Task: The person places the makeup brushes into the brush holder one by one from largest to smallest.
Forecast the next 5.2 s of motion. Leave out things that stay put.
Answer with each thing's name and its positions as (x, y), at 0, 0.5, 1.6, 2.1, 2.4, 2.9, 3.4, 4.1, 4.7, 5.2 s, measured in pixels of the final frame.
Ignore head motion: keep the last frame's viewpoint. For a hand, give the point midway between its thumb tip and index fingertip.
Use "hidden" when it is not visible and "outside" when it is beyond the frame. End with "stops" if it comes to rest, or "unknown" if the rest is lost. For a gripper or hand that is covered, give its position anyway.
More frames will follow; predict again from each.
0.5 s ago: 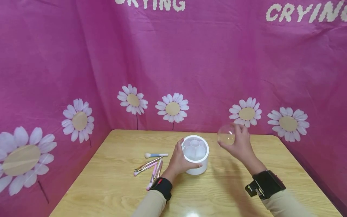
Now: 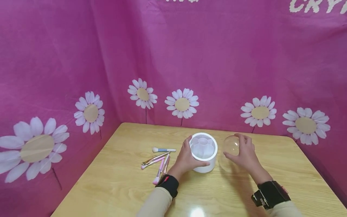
gold makeup brush: (156, 158) (156, 158) (157, 156) (155, 149) (170, 140) (197, 148) (211, 131) (210, 133) (207, 137) (206, 140)
left hand: (201, 146) (201, 146) (152, 160) (157, 148) (174, 138) (199, 138) (201, 152) (203, 158) stops
right hand: (230, 142) (230, 142) (229, 142) (231, 137) (215, 133) (201, 139) (219, 124) (215, 126) (211, 131) (210, 135)

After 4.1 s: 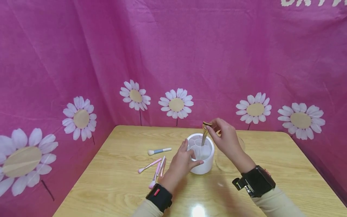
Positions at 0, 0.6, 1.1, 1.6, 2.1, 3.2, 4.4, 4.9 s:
gold makeup brush: (205, 134) (202, 138) (201, 141) (200, 141) stops
left hand: (199, 159) (200, 158) (200, 159) (200, 159) (200, 159) (198, 156) (155, 152) (158, 146)
right hand: (209, 126) (206, 132) (204, 136) (203, 138) (205, 135) (208, 157) (212, 159) (210, 160)

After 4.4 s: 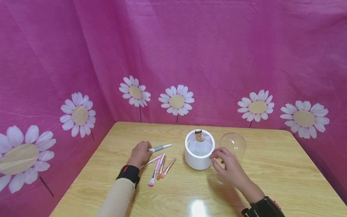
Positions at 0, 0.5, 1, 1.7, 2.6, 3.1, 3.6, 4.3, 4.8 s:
blue and white makeup brush: (160, 148) (160, 144) (165, 142) (195, 156) (221, 146) (217, 140) (210, 142) (208, 147) (207, 150)
left hand: (155, 149) (158, 143) (166, 138) (195, 148) (199, 156) (195, 157) stops
right hand: (212, 157) (211, 158) (208, 157) (196, 156) (220, 145) (216, 138) (211, 139) (209, 144) (211, 145)

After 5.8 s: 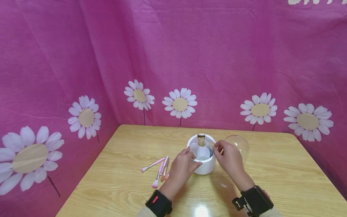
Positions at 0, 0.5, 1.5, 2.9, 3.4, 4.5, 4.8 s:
white round brush holder: (202, 154) (203, 154) (202, 147) stops
blue and white makeup brush: (211, 151) (209, 143) stops
thick pink makeup brush: (159, 174) (159, 174) (159, 174) (155, 163) (180, 146) (208, 141) (209, 142)
left hand: (199, 159) (200, 159) (201, 151) (158, 164) (182, 144) (200, 151) (200, 154)
right hand: (214, 146) (217, 148) (213, 154) (212, 160) (201, 156) (211, 134) (211, 136)

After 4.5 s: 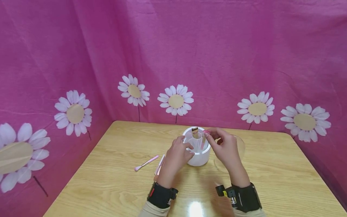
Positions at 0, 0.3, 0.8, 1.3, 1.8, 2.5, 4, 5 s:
white round brush holder: (197, 146) (197, 147) (196, 150) (195, 153) (195, 153) (196, 154) (197, 147) (195, 148)
thick pink makeup brush: (204, 140) (204, 141) (202, 145) (198, 152) stops
left hand: (195, 150) (195, 153) (194, 155) (193, 157) (192, 157) (193, 158) (194, 151) (147, 160)
right hand: (207, 132) (207, 134) (206, 137) (201, 143) (206, 141) (209, 143) (212, 136) (210, 138)

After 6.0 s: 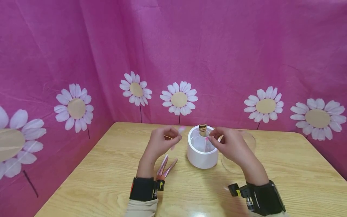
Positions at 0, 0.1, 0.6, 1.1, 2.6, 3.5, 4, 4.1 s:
slim pink makeup brush: (177, 138) (184, 140) (200, 140) (212, 135) (213, 141) (209, 145) stops
left hand: (182, 136) (188, 137) (200, 141) (192, 142) (199, 151) stops
right hand: (210, 137) (207, 136) (205, 136) (217, 127) (217, 136) (214, 145) (218, 138) (218, 138)

